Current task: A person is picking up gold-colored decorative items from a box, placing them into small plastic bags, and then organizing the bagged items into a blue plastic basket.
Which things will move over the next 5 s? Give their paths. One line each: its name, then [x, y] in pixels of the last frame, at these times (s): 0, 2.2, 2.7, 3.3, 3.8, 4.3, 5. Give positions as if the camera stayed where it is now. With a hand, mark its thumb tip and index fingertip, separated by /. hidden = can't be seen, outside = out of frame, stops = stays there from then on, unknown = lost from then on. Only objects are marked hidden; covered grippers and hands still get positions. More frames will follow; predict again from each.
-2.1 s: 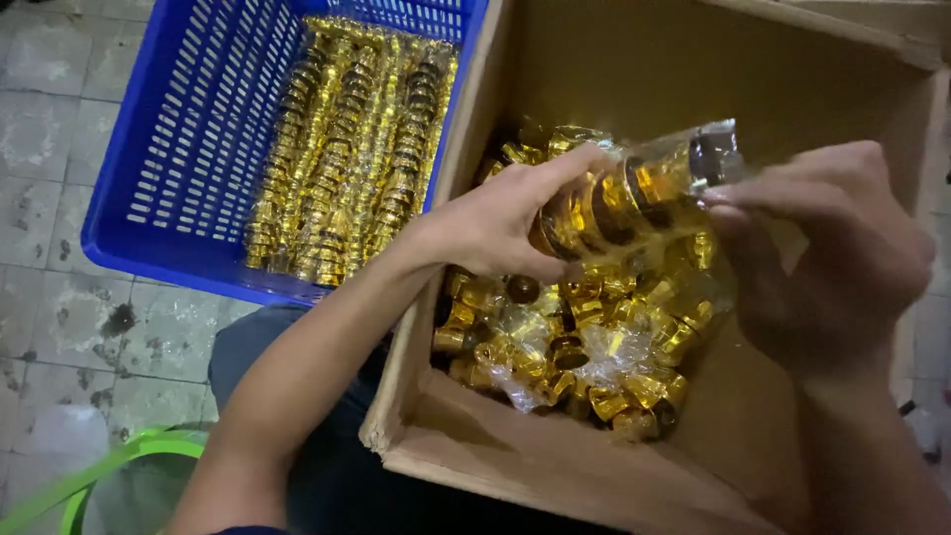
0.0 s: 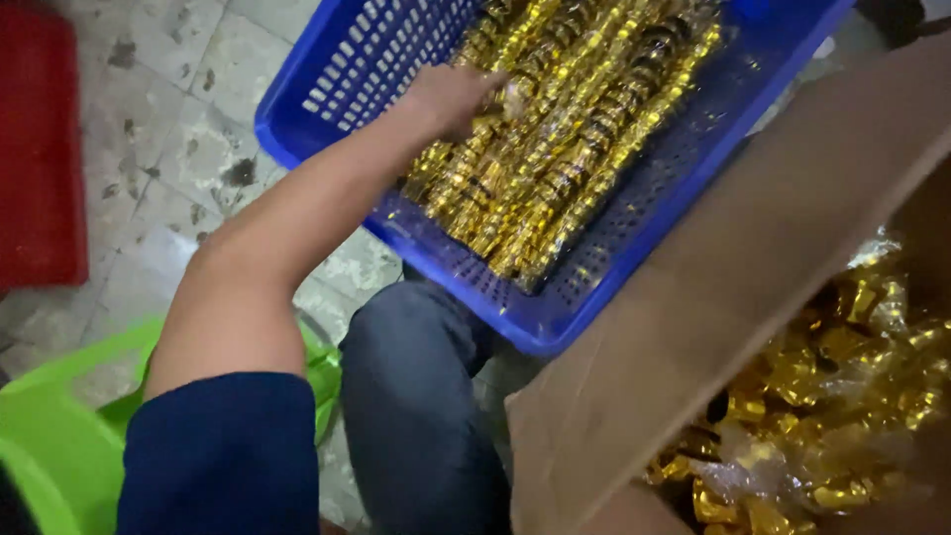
clear plastic bag of gold caps: [478, 126] [488, 173] [484, 177] hidden hidden hidden hidden
left hand: [453, 124]/[503, 85] [524, 153]/[524, 99] [538, 128]/[520, 113] [548, 190]/[503, 176] outside outside [922, 506]/outside

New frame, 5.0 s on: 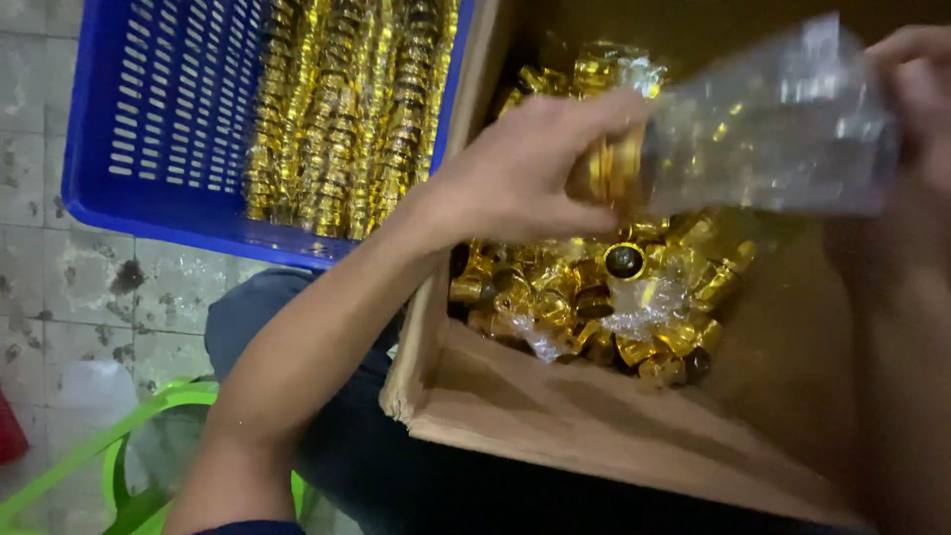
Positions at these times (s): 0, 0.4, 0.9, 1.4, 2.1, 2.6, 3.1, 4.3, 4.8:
clear plastic bag of gold caps: [728, 141] [714, 114] [673, 161] [661, 175] [680, 159] [663, 164] [692, 166] [691, 167] [764, 91]
gold bell-shaped cap: hidden hidden [841, 117] [748, 338] [774, 172] [705, 151] [673, 172] [647, 175] [699, 126]
left hand: [613, 216]/[679, 119] [631, 203]/[639, 102] [606, 213]/[610, 132] [594, 218]/[608, 147] [597, 207]/[627, 118] [625, 222]/[653, 147] [639, 236]/[645, 170] [617, 254]/[680, 150] [660, 214]/[701, 104]
right hand: [856, 110]/[829, 98] [604, 294]/[581, 276] [902, 98]/[913, 78] [740, 287]/[727, 295] [814, 143]/[832, 120] [684, 218]/[736, 188] [787, 195]/[779, 179] [773, 201]/[759, 197] [624, 252]/[612, 225]

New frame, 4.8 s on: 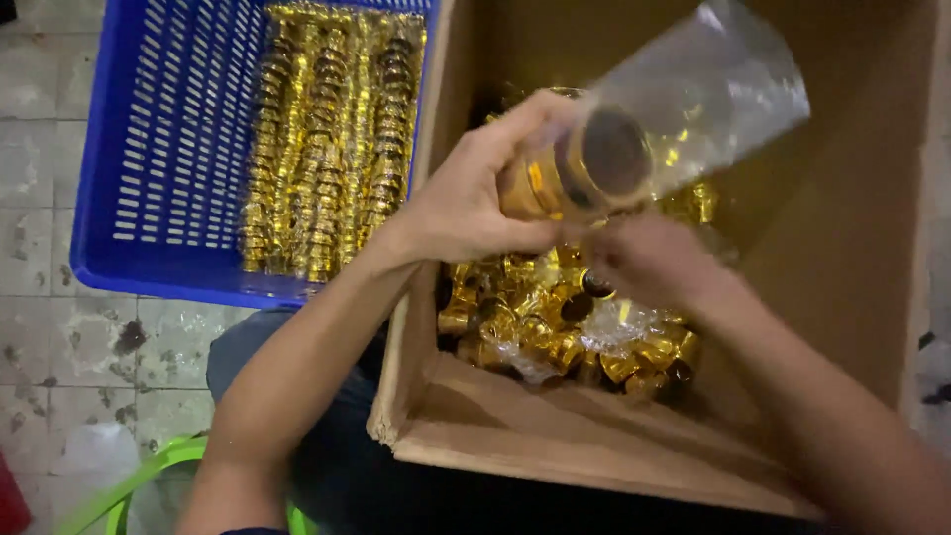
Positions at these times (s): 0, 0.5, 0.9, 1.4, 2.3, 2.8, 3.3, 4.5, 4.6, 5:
clear plastic bag of gold caps: [646, 126] [617, 178] [612, 186] [619, 194] [600, 199] [579, 92] [602, 149] [587, 183] [592, 191] [588, 205]
gold bell-shaped cap: [602, 158] [571, 179] hidden hidden hidden hidden hidden hidden hidden hidden
gold bell-shaped cap: hidden hidden [725, 192] [684, 190] [590, 200] [560, 107] [582, 162] hidden hidden hidden
gold bell-shaped cap: hidden hidden hidden hidden hidden hidden hidden [623, 176] [619, 186] [610, 197]
left hand: [582, 233]/[601, 140] [552, 225]/[574, 142] [550, 226]/[577, 148] [546, 237]/[581, 158] [575, 259]/[607, 169] [575, 188]/[577, 93] [573, 233]/[584, 136] [558, 234]/[585, 159] [562, 241]/[584, 168] [576, 257]/[598, 180]
right hand: [591, 271]/[578, 247] [719, 180]/[725, 156] [776, 160]/[768, 146] [719, 175]/[743, 160] [646, 222]/[607, 221] [631, 216]/[640, 202] [622, 204]/[667, 188] [641, 227]/[657, 194] [637, 233]/[646, 206] [614, 218]/[646, 195]

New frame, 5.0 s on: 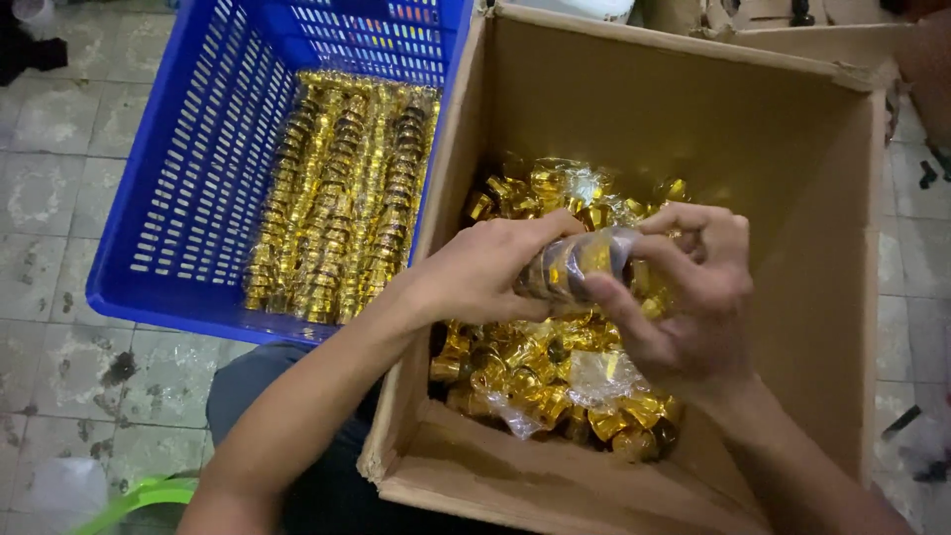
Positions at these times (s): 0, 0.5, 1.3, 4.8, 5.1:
clear plastic bag of gold caps: [575, 267] [582, 273] [563, 253] [330, 223] hidden
gold bell-shaped cap: [594, 262] [613, 270] [594, 234] hidden hidden
left hand: [564, 313]/[584, 247] [555, 311]/[596, 238] [561, 295]/[600, 209] [356, 172]/[342, 152] [357, 139]/[357, 131]
right hand: [597, 281]/[625, 262] [647, 254]/[646, 249] [639, 275]/[639, 269] [667, 234]/[666, 237] [637, 281]/[640, 287]

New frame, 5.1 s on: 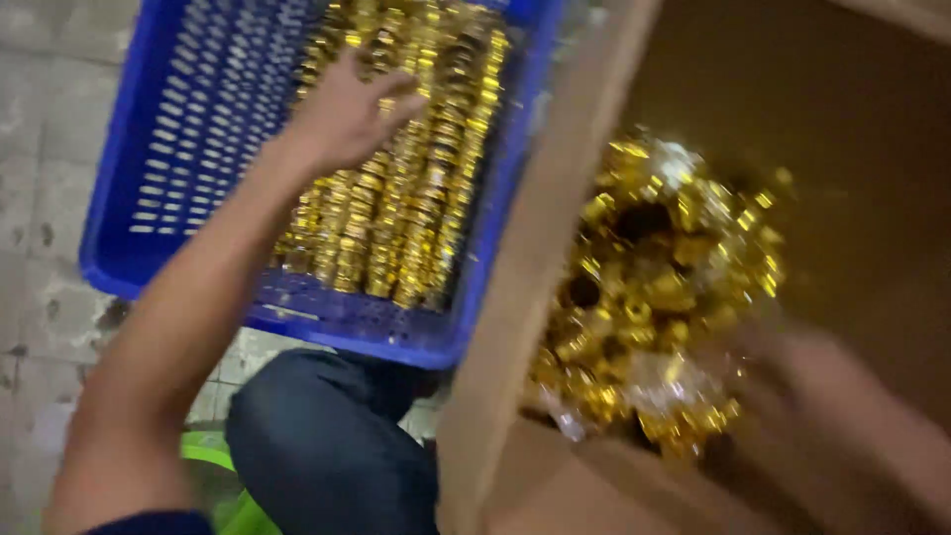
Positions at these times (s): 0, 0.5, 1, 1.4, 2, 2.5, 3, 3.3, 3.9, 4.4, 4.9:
clear plastic bag of gold caps: hidden hidden [827, 277] [879, 222] [893, 205] [927, 180] [907, 210] [870, 214] [821, 216] [841, 222] outside
gold bell-shaped cap: hidden hidden hidden hidden hidden hidden hidden hidden [815, 208] [856, 254] outside
left hand: [423, 102]/[415, 83] [850, 391]/[825, 282] [927, 376]/[886, 234] [851, 248]/[850, 174] [821, 237]/[843, 180] [840, 239]/[861, 148] [847, 254]/[782, 187] [835, 272]/[795, 213] [790, 265]/[792, 192] [820, 262]/[795, 200] [835, 228]/[898, 108]
right hand: [732, 305]/[731, 309] [672, 331]/[685, 347] [776, 304]/[864, 240] [828, 275]/[903, 200] outside outside outside outside/[908, 226] [876, 285]/[830, 265] [849, 275]/[879, 262] outside

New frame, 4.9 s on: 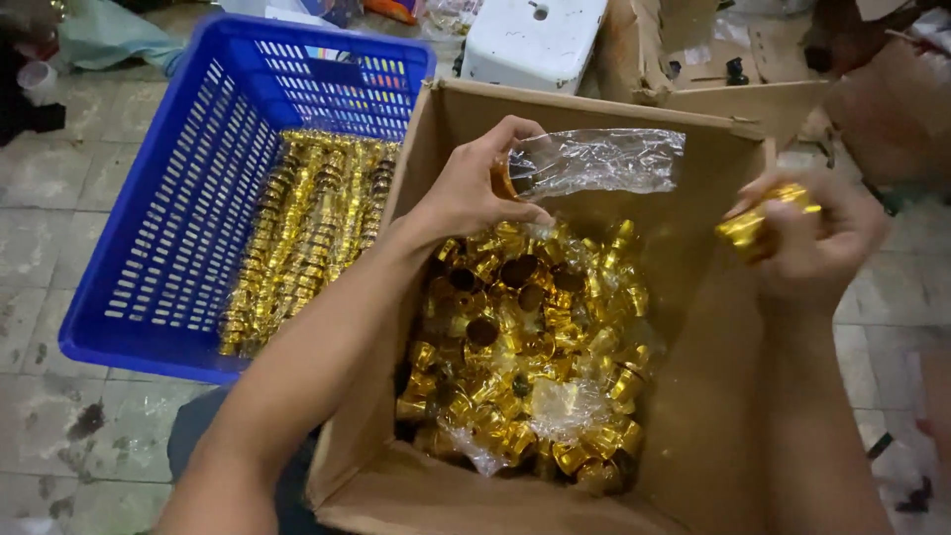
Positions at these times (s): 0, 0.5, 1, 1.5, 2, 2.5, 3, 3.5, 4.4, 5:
clear plastic bag of gold caps: [587, 163] [599, 169] [602, 187] [602, 195] [598, 221] [611, 219] [618, 231] [622, 250] [642, 234] [627, 244]
gold bell-shaped cap: [765, 220] [708, 234] [750, 185] [672, 194] [645, 197] [659, 200] [632, 234] [611, 255] [609, 241] [593, 256]
left hand: [549, 222]/[546, 147] [557, 215]/[525, 162] [549, 228]/[539, 179] [551, 234]/[541, 180] [550, 261]/[557, 227] [554, 263]/[567, 221] [549, 279]/[591, 255] [567, 302]/[588, 265] [599, 277]/[607, 257] [579, 291]/[592, 262]
right hand: [765, 208]/[743, 206] [671, 198]/[672, 199] [763, 197]/[845, 153] [653, 213]/[688, 209] [685, 200]/[670, 248] [684, 217]/[660, 220] [666, 207]/[664, 218] [679, 200]/[658, 197] [727, 168]/[691, 183] [689, 179]/[696, 220]

